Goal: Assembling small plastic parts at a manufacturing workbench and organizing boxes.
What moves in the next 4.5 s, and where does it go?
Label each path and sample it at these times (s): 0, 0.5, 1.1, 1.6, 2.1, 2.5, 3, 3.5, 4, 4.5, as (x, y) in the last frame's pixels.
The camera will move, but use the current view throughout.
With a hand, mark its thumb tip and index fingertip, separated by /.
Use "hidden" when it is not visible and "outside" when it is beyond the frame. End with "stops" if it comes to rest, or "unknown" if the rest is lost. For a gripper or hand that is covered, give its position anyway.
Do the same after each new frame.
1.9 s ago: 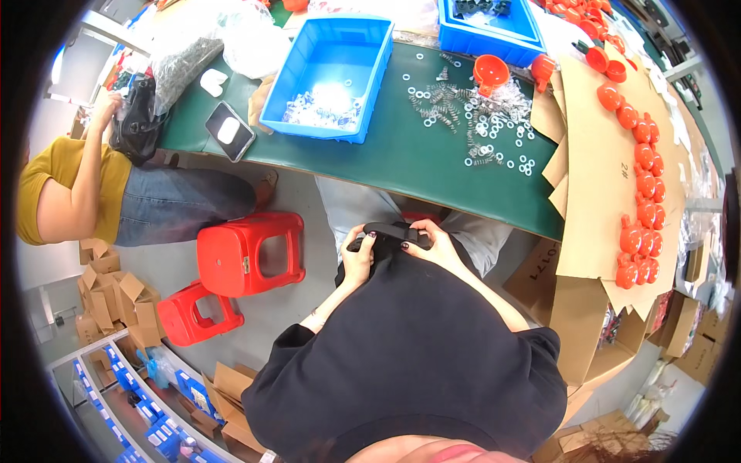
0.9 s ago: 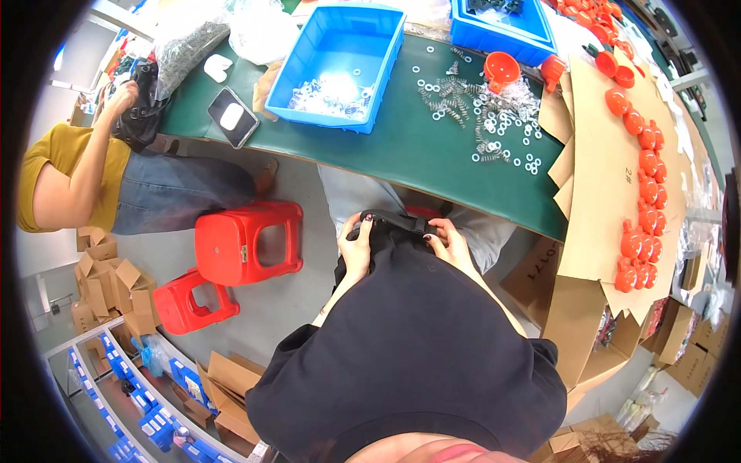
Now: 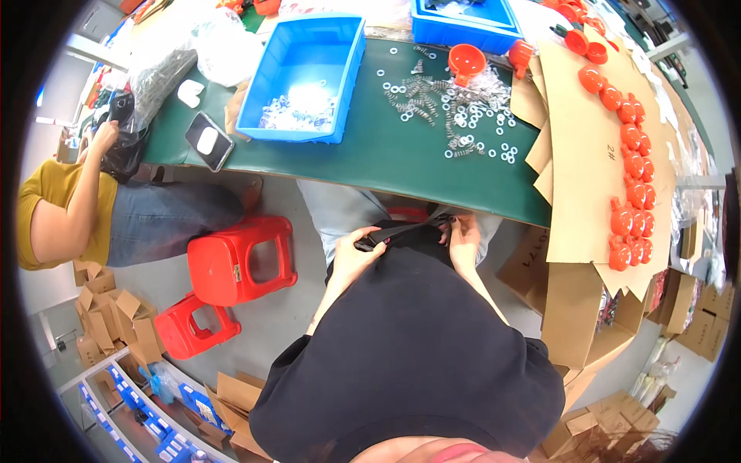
left hand: (384, 246)/(376, 229) (365, 257)/(367, 237) (368, 219)/(371, 219) (366, 214)/(363, 208) (369, 228)/(373, 219) (383, 249)/(378, 215) (398, 257)/(393, 231) (401, 261)/(402, 232) (401, 259)/(398, 237) (405, 249)/(393, 234)
right hand: (456, 217)/(456, 216) (455, 250)/(454, 246) (446, 256)/(453, 250) (440, 265)/(443, 262) (452, 248)/(448, 240) (395, 231)/(391, 236) (398, 240)/(399, 249) (410, 249)/(411, 258) (409, 245)/(411, 252) (410, 239)/(409, 247)

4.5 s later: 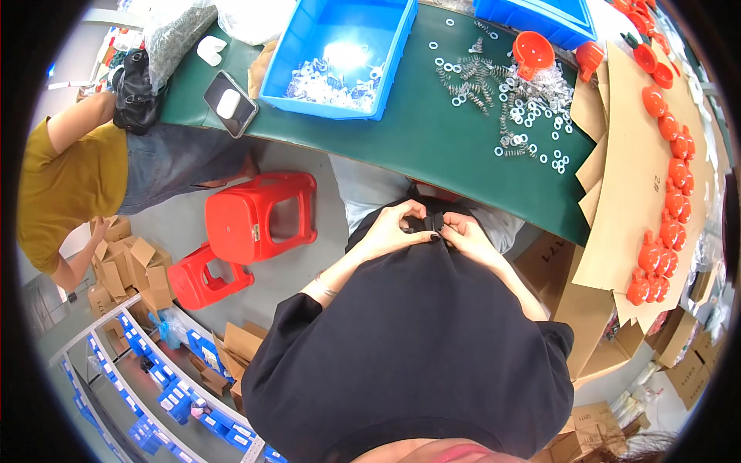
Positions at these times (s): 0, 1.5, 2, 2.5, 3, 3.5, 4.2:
left hand: (432, 237)/(422, 218) (431, 236)/(426, 222) (426, 243)/(421, 223) (416, 232)/(417, 221) (414, 237)/(420, 229) (421, 245)/(427, 234) (429, 230)/(425, 222)
right hand: (439, 227)/(437, 234) (441, 223)/(437, 227) (439, 228)/(445, 222) (424, 243)/(424, 216) (431, 247)/(434, 221) (442, 247)/(443, 223) (445, 233)/(446, 225)

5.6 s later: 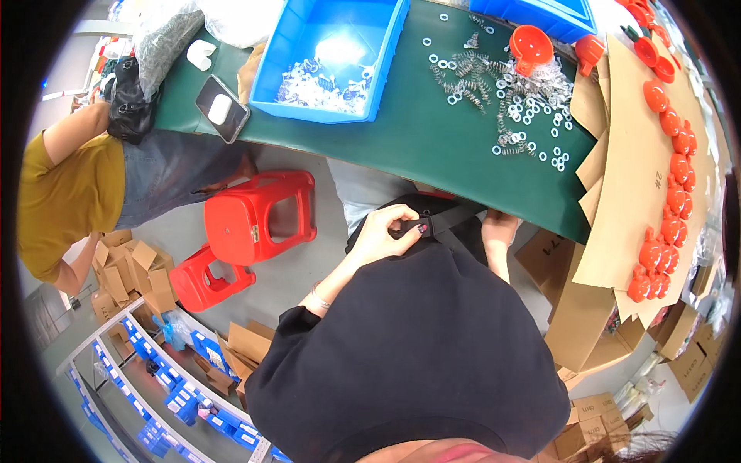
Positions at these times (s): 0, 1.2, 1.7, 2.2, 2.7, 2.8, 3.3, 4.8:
left hand: (420, 228)/(416, 222) (344, 193)/(350, 197) (385, 214)/(386, 197) (364, 204)/(362, 190) (345, 188)/(363, 173) (335, 188)/(359, 175) (341, 192)/(368, 177) (429, 223)/(424, 199)
right hand: (492, 202)/(500, 192) (410, 208)/(404, 195) (413, 197)/(403, 190) (381, 200)/(373, 188) (382, 207)/(370, 195) (380, 209)/(370, 195) (387, 219)/(381, 205) (427, 218)/(411, 198)

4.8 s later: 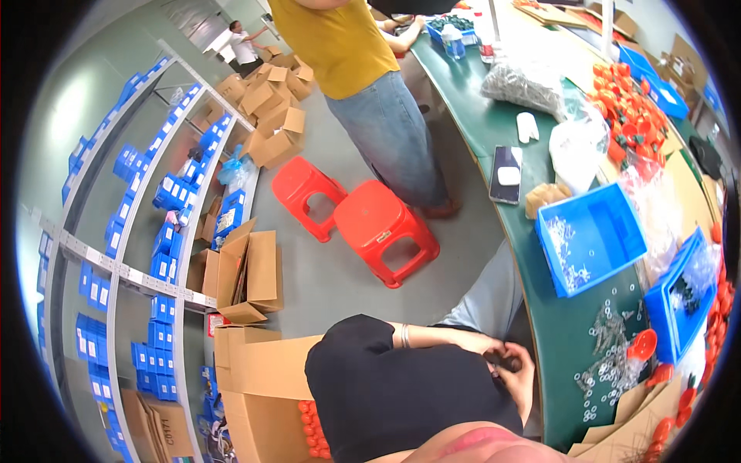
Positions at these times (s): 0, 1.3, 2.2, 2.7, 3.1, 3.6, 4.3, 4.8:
left hand: (497, 371)/(506, 358) (565, 394)/(617, 380) (572, 372)/(605, 349) (477, 366)/(486, 364) (441, 369)/(448, 354) (458, 370)/(461, 359) (482, 351)/(497, 334) (482, 350)/(497, 335)
right hand: (497, 368)/(507, 349) outside (555, 457)/(563, 458) (483, 422)/(494, 415) (471, 406)/(474, 410) (525, 356)/(507, 372) (502, 376)/(516, 363) (491, 346)/(493, 349)

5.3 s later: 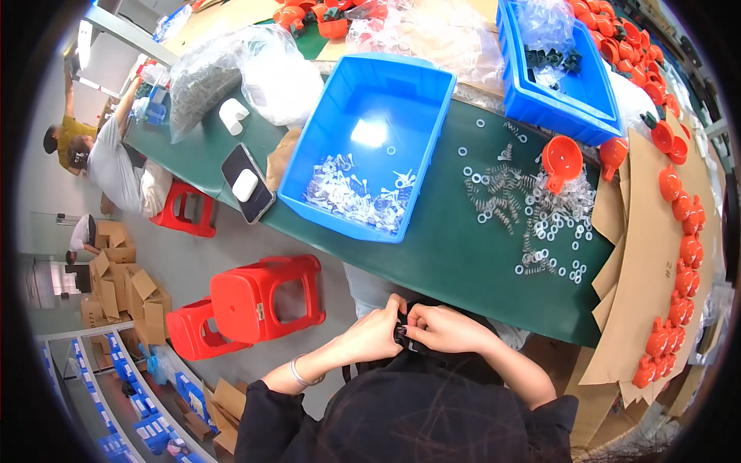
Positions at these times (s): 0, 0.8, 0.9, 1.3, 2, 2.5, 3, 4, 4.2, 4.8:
left hand: (402, 338)/(400, 310) (407, 344)/(407, 312) (408, 345)/(408, 313) (414, 338)/(407, 307) (432, 346)/(429, 332) (444, 350)/(436, 328) (437, 356)/(434, 330) (435, 344)/(430, 323) (438, 343)/(431, 323) (437, 336)/(434, 315)
right hand: (406, 331)/(416, 330) (412, 323)/(410, 327) (410, 328)/(412, 334) (409, 326)/(408, 333) (452, 312)/(449, 306) (452, 319)/(446, 331) (442, 367)/(442, 345) (446, 358)/(456, 334) (454, 361)/(461, 338) (445, 346)/(448, 324)

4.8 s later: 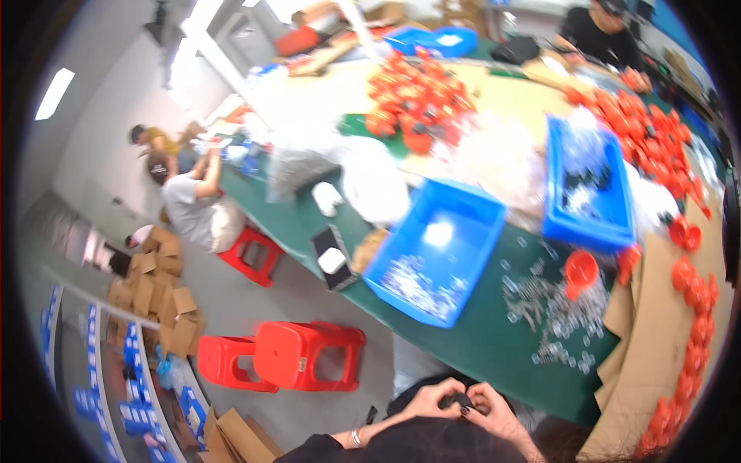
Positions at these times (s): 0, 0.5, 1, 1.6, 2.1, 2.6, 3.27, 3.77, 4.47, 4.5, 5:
left hand: (459, 407)/(460, 391) (469, 396)/(468, 381) (474, 405)/(480, 390) (439, 405)/(441, 396) (443, 415)/(454, 407) (440, 416)/(449, 399) (437, 418)/(443, 399) (435, 417)/(440, 397) (451, 420)/(457, 416) (449, 422)/(452, 420) (449, 413)/(441, 409)
right hand: (464, 415)/(470, 399) (492, 413)/(489, 398) (501, 403)/(502, 402) (480, 413)/(467, 416) (465, 420)/(458, 418) (465, 425)/(460, 407) (449, 429)/(461, 415) (452, 432)/(465, 417) (454, 427)/(469, 411) (452, 428)/(468, 413) (460, 426)/(472, 414)

